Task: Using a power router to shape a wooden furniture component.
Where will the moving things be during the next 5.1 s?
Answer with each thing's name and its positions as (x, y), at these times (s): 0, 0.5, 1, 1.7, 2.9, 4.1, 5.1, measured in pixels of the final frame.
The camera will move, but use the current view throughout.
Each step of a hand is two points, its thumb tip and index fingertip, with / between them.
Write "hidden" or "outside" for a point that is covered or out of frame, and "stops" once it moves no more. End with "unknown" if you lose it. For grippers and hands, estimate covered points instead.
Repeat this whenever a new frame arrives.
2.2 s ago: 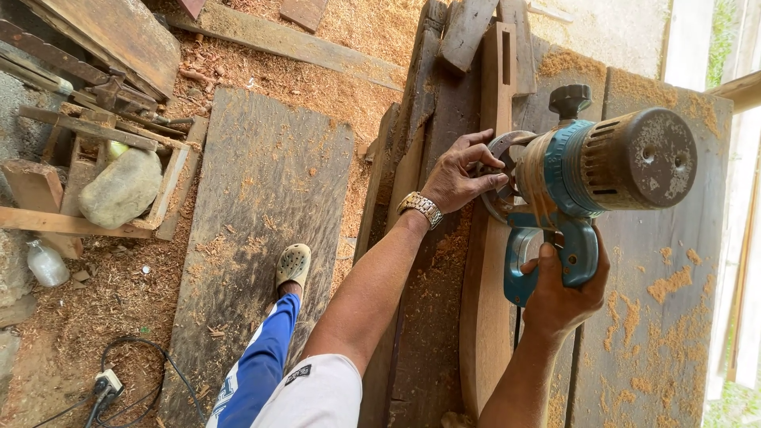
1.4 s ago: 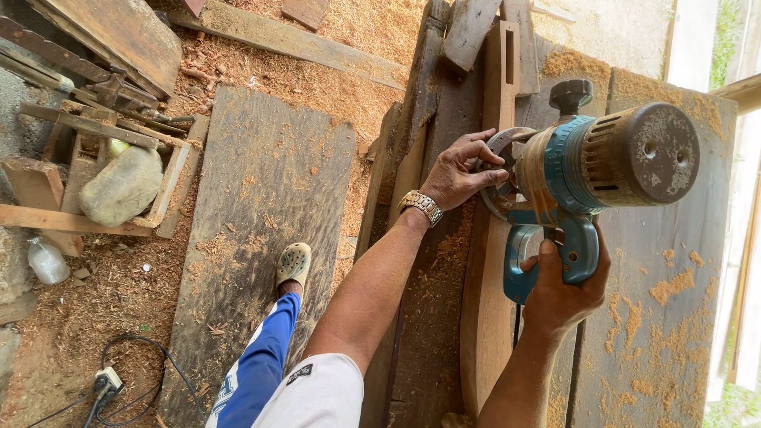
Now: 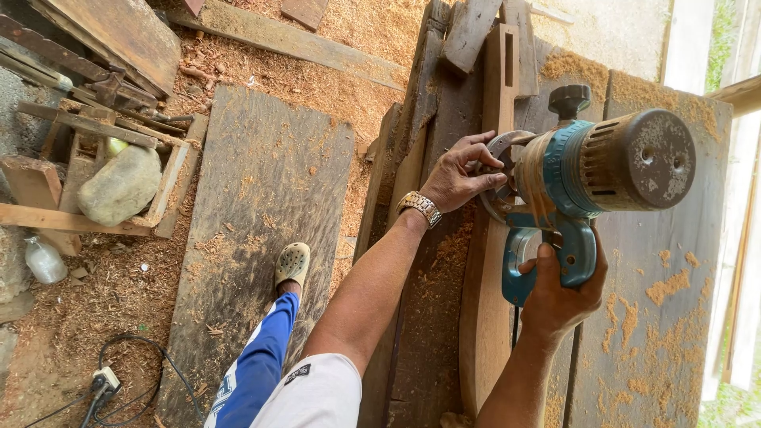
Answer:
right hand: (542, 246)/(586, 228) (543, 251)/(587, 233) (541, 252)/(585, 235) (541, 247)/(583, 228) (526, 254)/(543, 246) (530, 260)/(540, 254) (530, 254)/(537, 248)

